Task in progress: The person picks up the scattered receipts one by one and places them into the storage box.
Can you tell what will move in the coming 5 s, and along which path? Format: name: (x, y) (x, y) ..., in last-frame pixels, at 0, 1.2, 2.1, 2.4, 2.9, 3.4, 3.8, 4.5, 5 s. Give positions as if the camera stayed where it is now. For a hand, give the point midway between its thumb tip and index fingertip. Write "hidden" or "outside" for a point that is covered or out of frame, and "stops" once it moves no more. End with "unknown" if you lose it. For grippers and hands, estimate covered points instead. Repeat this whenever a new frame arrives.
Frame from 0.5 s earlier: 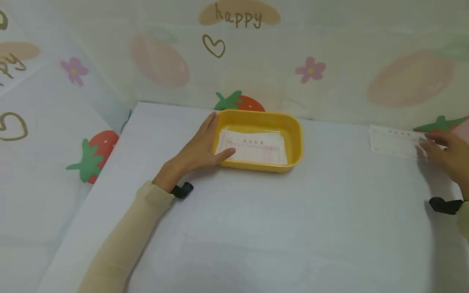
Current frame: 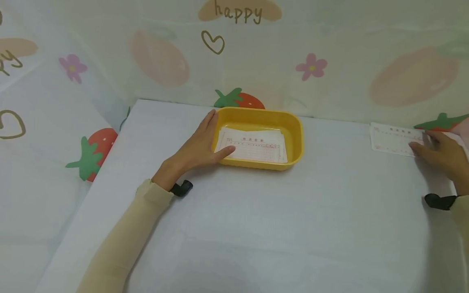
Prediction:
white receipt with red print: (402, 141) (403, 141) (399, 141) (390, 139) (374, 137) (361, 131) (349, 129) (323, 134) (300, 135)
right hand: (407, 137) (408, 141) (410, 141) (403, 139) (384, 140) (377, 138) (366, 135) (342, 136) (320, 134)

